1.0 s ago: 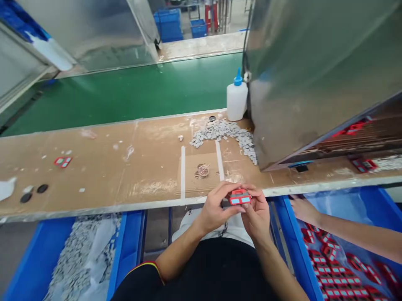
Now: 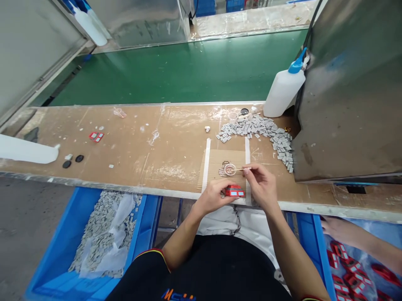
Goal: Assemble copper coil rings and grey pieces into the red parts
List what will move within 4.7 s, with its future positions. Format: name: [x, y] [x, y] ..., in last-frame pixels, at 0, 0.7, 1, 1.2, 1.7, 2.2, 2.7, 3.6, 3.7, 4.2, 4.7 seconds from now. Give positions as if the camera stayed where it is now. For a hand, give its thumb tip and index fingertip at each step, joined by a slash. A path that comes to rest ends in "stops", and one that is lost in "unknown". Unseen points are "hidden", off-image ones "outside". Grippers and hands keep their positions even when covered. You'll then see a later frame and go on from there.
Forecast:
thin applicator stick: [239, 170] [242, 187] [242, 187] [242, 188] [241, 174] [235, 168] [244, 185] [242, 176] [237, 167] [236, 171] [236, 171]
small grey piece: hidden hidden hidden hidden hidden hidden hidden hidden hidden [248, 135] [251, 177]
right hand: [243, 169]/[241, 170] [248, 187]/[244, 190] [248, 189]/[244, 192] [248, 189]/[243, 191] [250, 174]/[247, 175] [236, 167]/[233, 170] [254, 187]/[250, 188] [249, 175]/[246, 176] [242, 169]/[238, 171] [249, 137]/[248, 135] [253, 174]/[250, 176]

